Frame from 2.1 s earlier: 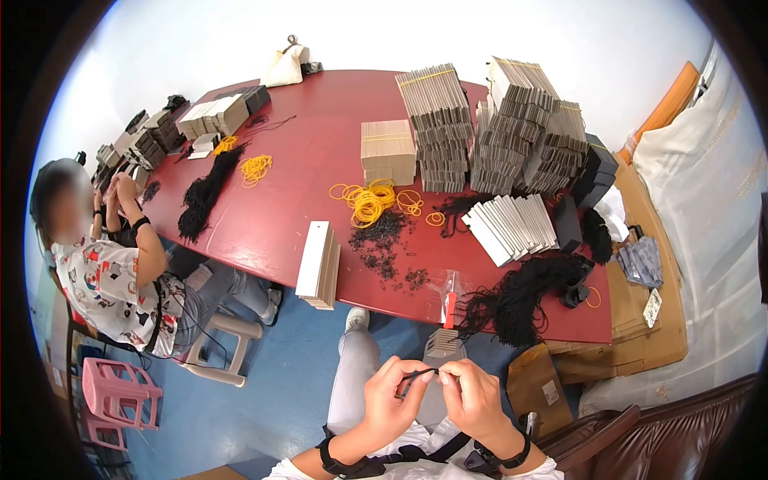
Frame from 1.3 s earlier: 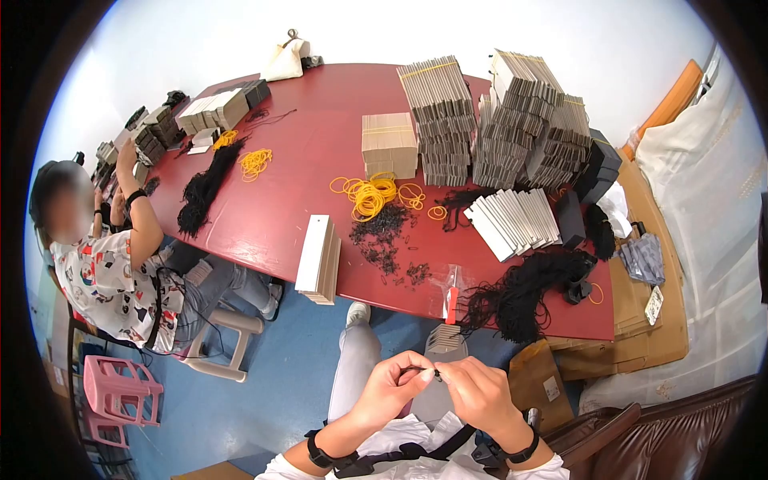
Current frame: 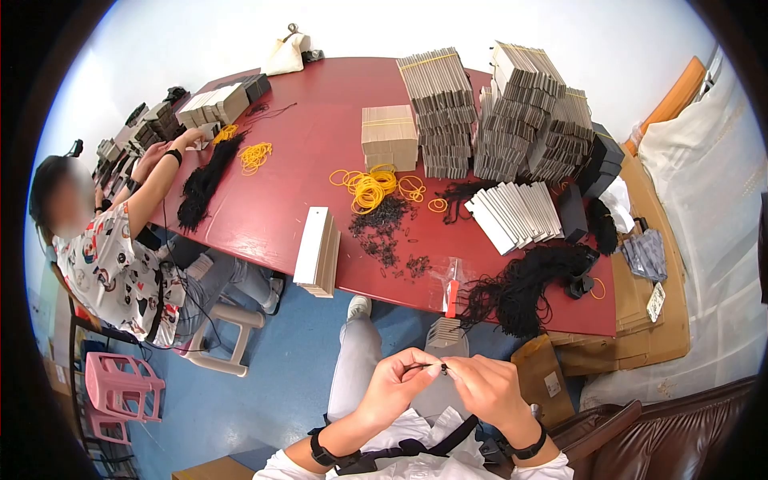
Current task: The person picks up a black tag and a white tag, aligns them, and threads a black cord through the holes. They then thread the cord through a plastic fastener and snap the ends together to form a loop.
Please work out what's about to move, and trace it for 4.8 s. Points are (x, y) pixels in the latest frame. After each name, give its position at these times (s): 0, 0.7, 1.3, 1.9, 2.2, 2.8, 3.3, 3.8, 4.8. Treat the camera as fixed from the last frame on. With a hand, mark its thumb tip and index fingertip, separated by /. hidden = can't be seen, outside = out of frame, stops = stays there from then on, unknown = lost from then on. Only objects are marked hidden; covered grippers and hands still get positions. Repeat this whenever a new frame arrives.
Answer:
black cord: (427, 366) (431, 374) (441, 380) (446, 394) (439, 397) (425, 387) (430, 399) (464, 352) (445, 362)
left hand: (436, 369)/(438, 364) (439, 376)/(443, 372) (432, 376)/(433, 362) (428, 390)/(436, 386) (411, 393)/(426, 379) (386, 361)/(393, 348) (393, 383)/(393, 372) (432, 354)/(429, 349) (438, 347)/(439, 343)
right hand: (454, 374)/(452, 360) (462, 378)/(458, 364) (454, 383)/(458, 378) (462, 403)/(460, 393) (465, 407)/(460, 389) (460, 397)/(460, 391) (464, 408)/(464, 404) (500, 356)/(498, 357) (446, 376)/(444, 378)

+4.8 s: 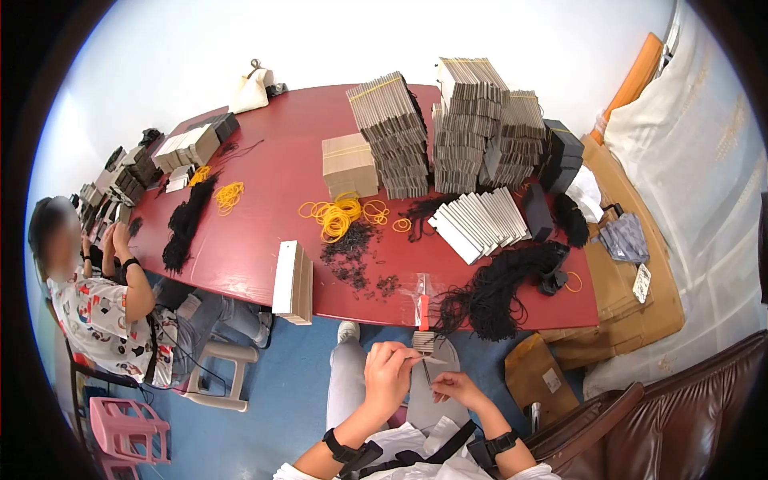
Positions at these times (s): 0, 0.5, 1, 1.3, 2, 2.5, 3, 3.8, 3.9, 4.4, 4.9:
black cord: (427, 373) (428, 378) (433, 381) (430, 388) (400, 392) (406, 373) (380, 342) (405, 265) (408, 252) (393, 231) (409, 227)
black and white tag pair: hidden hidden (421, 376) (426, 389) (428, 394) (429, 402) (434, 374) (448, 271) (448, 255) (424, 237) (445, 236)
left hand: (415, 360)/(415, 355) (418, 364)/(418, 360) (414, 375)/(414, 373) (425, 393)/(427, 389) (422, 386)/(432, 376) (393, 351)/(394, 344) (350, 320)/(350, 313) (379, 270)/(378, 272) (384, 263)/(385, 262) (382, 254)/(371, 236) (356, 282)/(354, 273)
right hand: (433, 386)/(432, 389) (435, 393)/(433, 395) (446, 387)/(444, 386) (435, 387)/(439, 380) (414, 409)/(411, 381) (410, 411)/(407, 387) (437, 393)/(438, 361) (466, 280)/(468, 273) (463, 265)/(467, 258) (442, 246)/(446, 240) (458, 240)/(468, 236)

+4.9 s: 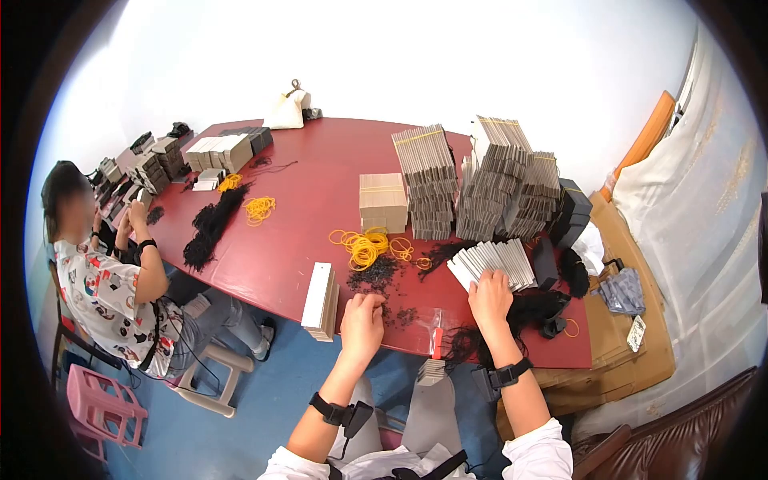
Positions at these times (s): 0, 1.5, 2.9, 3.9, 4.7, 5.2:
black cord: hidden (422, 353) (403, 382) (420, 383) (416, 371) (418, 368)
small black plastic fastener: hidden (413, 345) hidden hidden (410, 376) (413, 387)
left hand: (381, 308)/(380, 300) (409, 346)/(405, 341) (366, 342)/(369, 338) (413, 386)/(417, 382) (405, 383)/(407, 377) (412, 391)/(415, 387)
right hand: (475, 282)/(483, 280) (428, 352)/(432, 340) (432, 390)/(430, 383) (430, 409)/(426, 397) (424, 385)/(427, 381) (414, 389)/(421, 383)

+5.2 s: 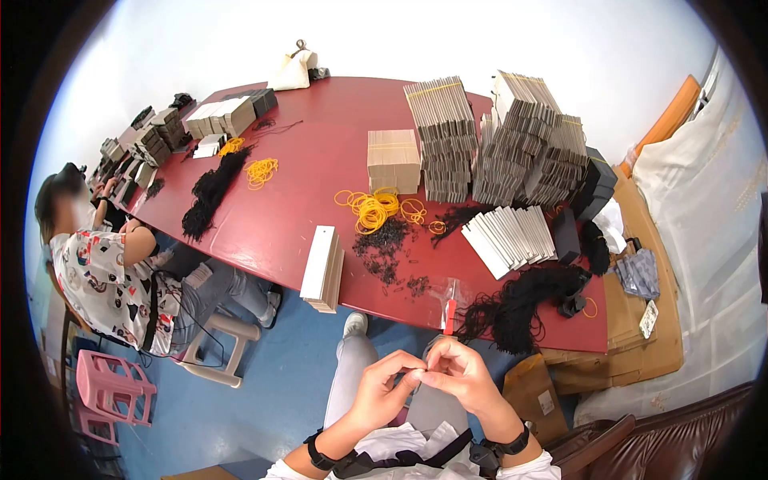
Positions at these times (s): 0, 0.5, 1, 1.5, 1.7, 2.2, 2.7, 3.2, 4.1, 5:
black cord: (428, 349) (428, 375) (432, 377) (425, 366) (423, 371) (430, 382) (419, 366) (424, 373) (421, 362) (418, 367)
small black plastic fastener: (422, 370) (428, 374) (430, 369) (436, 363) (439, 370) (435, 382) (430, 368) (434, 377) (437, 360) (434, 368)
left hand: (421, 375)/(424, 370) (425, 378)/(427, 379) (427, 370)/(432, 372) (432, 370)/(435, 359) (438, 379)/(437, 368) (428, 382)/(434, 383) (422, 372)/(427, 366) (426, 379)/(433, 375) (429, 361)/(425, 354) (427, 370)/(430, 366)
right hand: (423, 374)/(431, 366) (431, 381)/(433, 371) (440, 377)/(443, 372) (445, 365)/(448, 362) (444, 369)/(446, 365) (441, 378)/(443, 373) (445, 376)/(445, 367) (448, 376)/(444, 367) (447, 360)/(449, 358) (446, 372)/(443, 363)

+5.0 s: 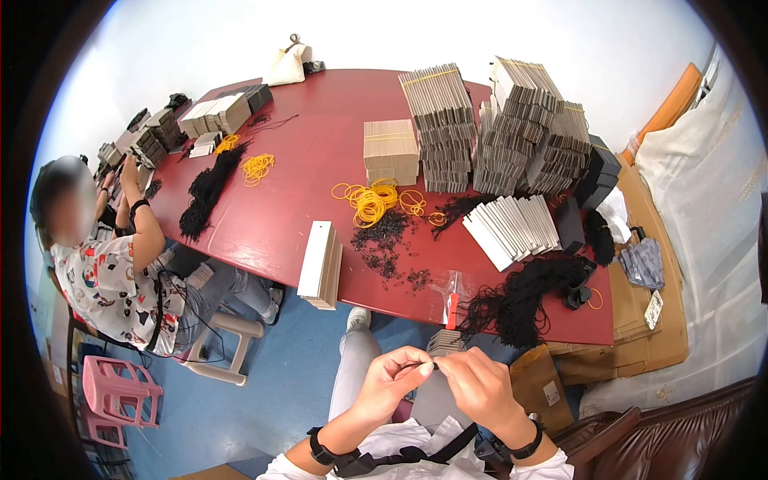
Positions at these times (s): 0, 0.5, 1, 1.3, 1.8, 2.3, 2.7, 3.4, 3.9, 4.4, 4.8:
black cord: (419, 365) (421, 368) (426, 370) (434, 377) (440, 388) (443, 396) (444, 386) (470, 359) (460, 363) (457, 364) (451, 372)
left hand: (428, 369)/(432, 363) (431, 369)/(435, 364) (431, 374)/(434, 371) (431, 375)/(436, 366) (430, 385)/(426, 371) (425, 389)/(432, 384) (418, 389)/(426, 380) (439, 356)/(438, 351) (438, 357)/(444, 351) (440, 357)/(445, 351) (440, 367)/(440, 361)
right hand: (448, 370)/(444, 361) (452, 372)/(447, 360) (453, 378)/(447, 364) (438, 384)/(440, 370) (456, 391)/(463, 388) (458, 407)/(456, 385) (467, 393)/(467, 384) (502, 367)/(503, 366) (475, 374)/(475, 373) (467, 377)/(467, 377) (463, 384)/(462, 383)

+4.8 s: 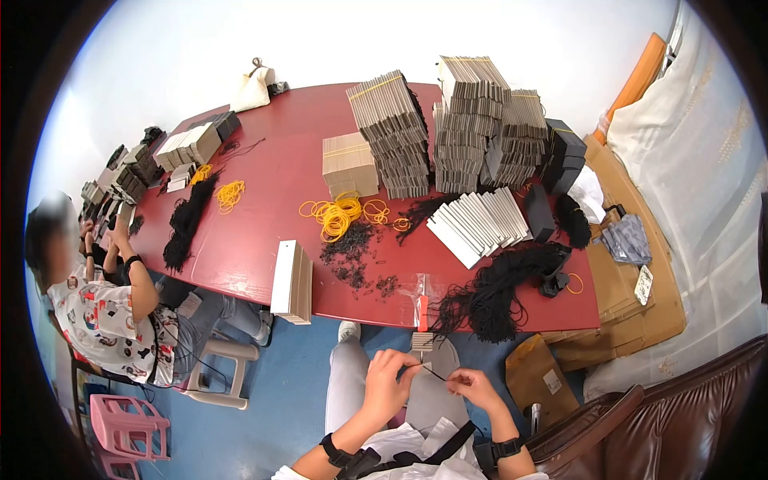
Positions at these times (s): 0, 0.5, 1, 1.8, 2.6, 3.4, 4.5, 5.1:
black cord: (433, 373) (435, 375) (430, 374) (396, 372) (373, 348) (407, 230) hidden hidden
black and white tag pair: hidden (419, 364) (422, 374) (414, 391) (428, 380) (443, 238) (438, 249) (438, 249)
left hand: (416, 369)/(415, 363) (421, 364)/(416, 361) (421, 380)/(419, 376) (426, 383)/(423, 365) (345, 314)/(340, 314) (345, 285)/(342, 277) (360, 319)/(357, 318) (382, 347)/(373, 342)
right hand: (448, 384)/(447, 383) (448, 387)/(446, 385) (437, 377)/(438, 373) (401, 407)/(402, 373) (433, 400)/(422, 389) (453, 243)/(463, 237) (350, 362)/(347, 348) (401, 344)/(406, 331)

